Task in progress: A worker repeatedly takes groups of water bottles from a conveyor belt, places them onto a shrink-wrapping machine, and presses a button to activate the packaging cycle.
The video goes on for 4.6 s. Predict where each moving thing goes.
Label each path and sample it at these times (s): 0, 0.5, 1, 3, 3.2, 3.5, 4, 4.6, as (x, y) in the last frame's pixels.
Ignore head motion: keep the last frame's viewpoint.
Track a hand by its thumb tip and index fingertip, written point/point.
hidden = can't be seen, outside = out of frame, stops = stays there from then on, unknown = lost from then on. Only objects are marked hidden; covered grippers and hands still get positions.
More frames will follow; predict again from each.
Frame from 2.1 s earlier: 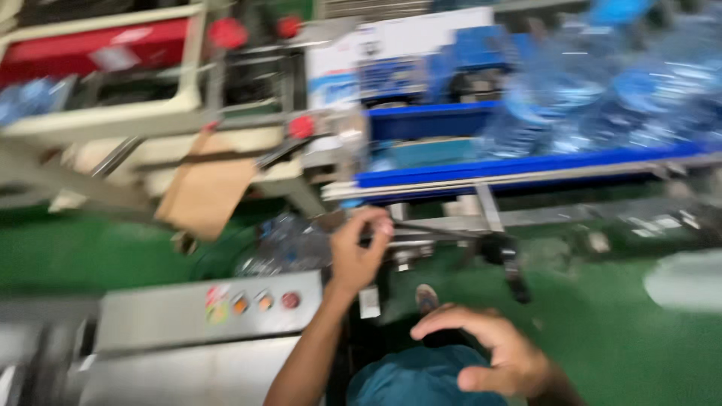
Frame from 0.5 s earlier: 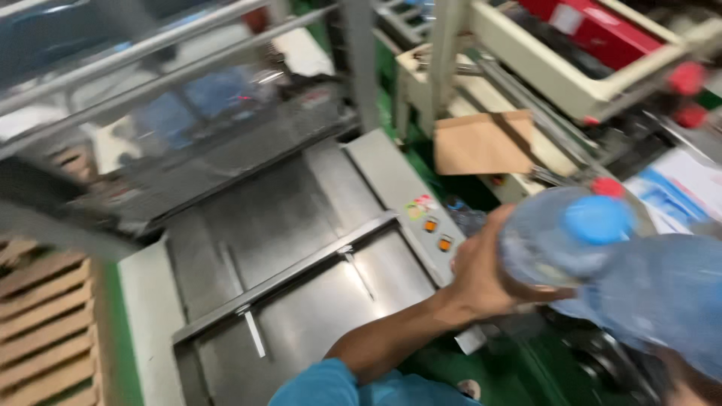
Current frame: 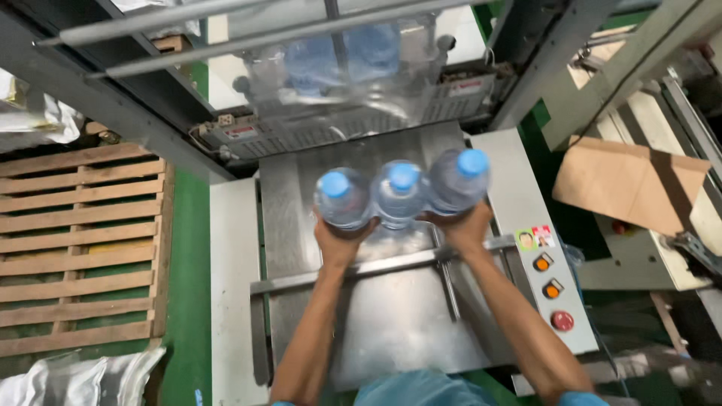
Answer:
three blue-capped water bottles: (399, 194) (371, 183) (374, 155) stops
three blue-capped water bottles: hidden hidden hidden outside (581, 266) (406, 206) (387, 200) (369, 205)
left hand: (382, 227)/(334, 202) (362, 214)/(305, 195) (465, 303)/(464, 288) outside (523, 292)/(490, 232) (382, 242)/(342, 209) (365, 244)/(342, 217) (442, 331)/(437, 311)
right hand: (422, 222)/(454, 196) (392, 213)/(426, 181) (561, 357)/(570, 332) outside (583, 302)/(646, 285) (430, 227)/(465, 193) (424, 239)/(453, 198) (552, 293)/(565, 277)

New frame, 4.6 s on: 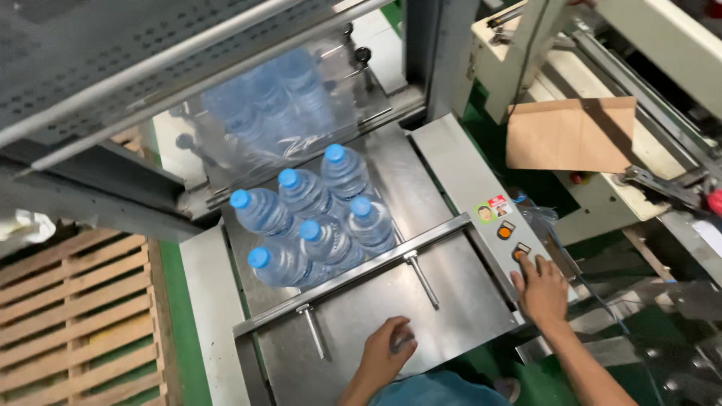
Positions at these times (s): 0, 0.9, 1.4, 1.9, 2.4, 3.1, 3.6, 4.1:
three blue-capped water bottles: hidden hidden outside outside outside (386, 183) (308, 170) (320, 165)
left hand: (418, 345)/(412, 326) outside outside outside outside (370, 230)/(339, 207) (315, 218)/(281, 206) (312, 217)/(269, 209)
right hand: (514, 278)/(523, 259) outside outside outside outside (425, 211)/(450, 195) (337, 193)/(367, 158) (359, 209)/(386, 161)

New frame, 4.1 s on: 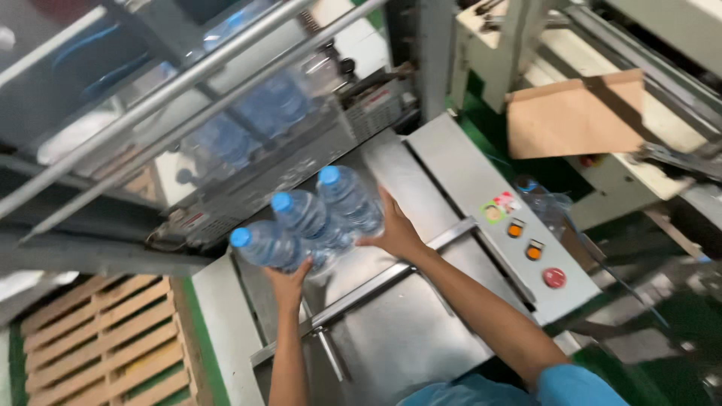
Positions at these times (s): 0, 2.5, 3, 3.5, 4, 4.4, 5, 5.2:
three blue-capped water bottles: (308, 222) (323, 252) (323, 252) (323, 252) (323, 252) (323, 252) hidden hidden
three blue-capped water bottles: hidden (631, 328) (348, 336) (354, 308) (357, 312) (357, 312) hidden hidden
left hand: (312, 264)/(267, 260) (550, 369)/(485, 294) (358, 336)/(302, 316) (363, 332)/(312, 312) (406, 369)/(380, 354) (561, 405)/(545, 368) outside outside
right hand: (358, 254)/(379, 197) outside (404, 291)/(415, 249) (410, 303)/(423, 254) (586, 309)/(571, 268) (569, 304)/(574, 277) outside outside

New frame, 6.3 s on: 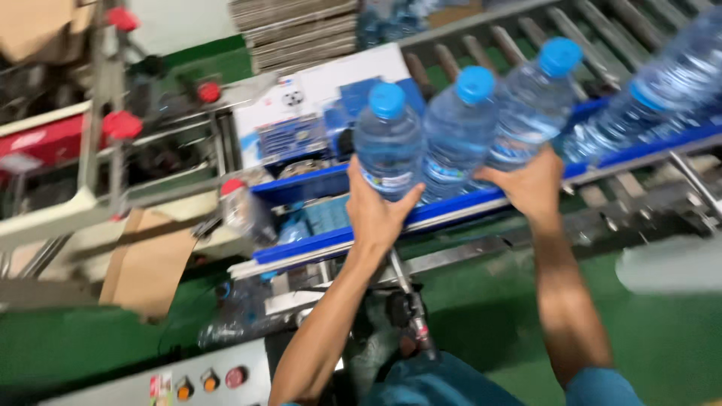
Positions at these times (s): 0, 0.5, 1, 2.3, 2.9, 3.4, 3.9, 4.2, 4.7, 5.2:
three blue-capped water bottles: (459, 133) (277, 338) outside outside stops
three blue-capped water bottles: hidden hidden hidden hidden hidden (563, 129) (513, 125) (459, 132) (168, 304) outside
left hand: (422, 194)/(357, 153) (272, 353)/(171, 325) outside outside (292, 360)/(283, 347) (365, 251)/(356, 229) (446, 191)/(396, 150) (425, 194)/(368, 157) (258, 308)/(211, 212) outside
right hand: (473, 179)/(511, 134) (414, 253)/(418, 212) outside/(183, 398) outside (306, 396)/(292, 356) (528, 256)/(517, 247) (538, 157)/(587, 129) (479, 175)/(500, 138) unknown

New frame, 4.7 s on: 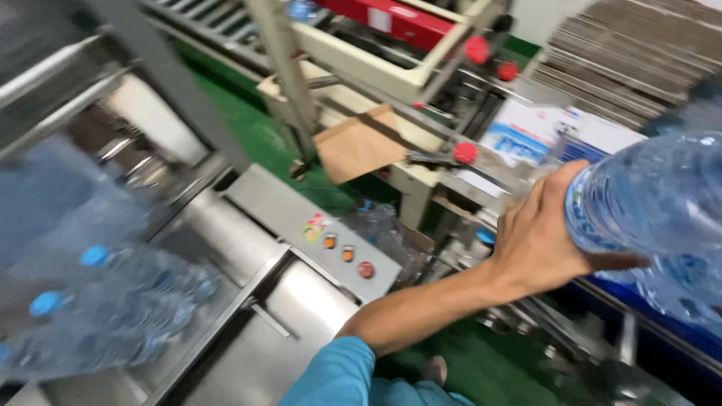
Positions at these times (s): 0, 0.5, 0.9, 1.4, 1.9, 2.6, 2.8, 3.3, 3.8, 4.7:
three blue-capped water bottles: (666, 214) (304, 275) (176, 347) (164, 338) (156, 332) (165, 344) (147, 351) (127, 326) (136, 315) hidden
left hand: (636, 271)/(584, 166) (303, 309)/(250, 279) (199, 364)/(149, 379) (197, 370)/(150, 376) (178, 360)/(119, 369) (175, 361)/(101, 381) (168, 391)/outside (193, 307)/(180, 293) (137, 267)/(128, 261) (382, 275)/(374, 245)

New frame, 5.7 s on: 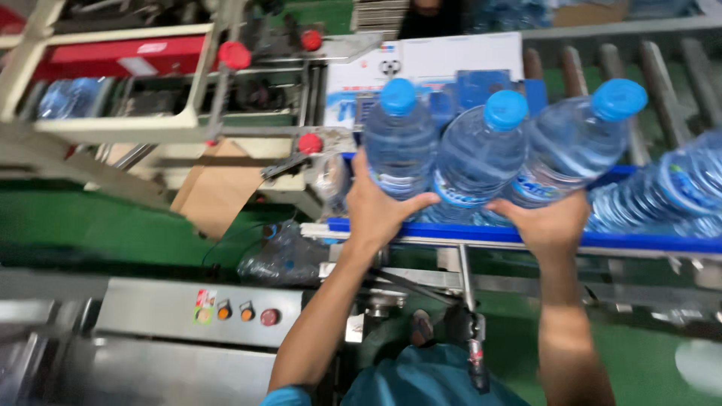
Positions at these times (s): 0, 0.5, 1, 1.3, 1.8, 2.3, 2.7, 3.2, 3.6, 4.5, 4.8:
three blue-capped water bottles: (479, 158) (295, 257) (192, 375) outside outside outside stops
three blue-capped water bottles: hidden hidden hidden hidden hidden hidden (559, 164) (551, 147) (505, 142) (370, 217) (176, 358)
left hand: (438, 206)/(368, 148) (361, 293)/(286, 188) outside outside outside outside (260, 352)/(249, 339) (437, 201)/(368, 141) (449, 196)/(407, 133) (254, 340)/(181, 289) outside

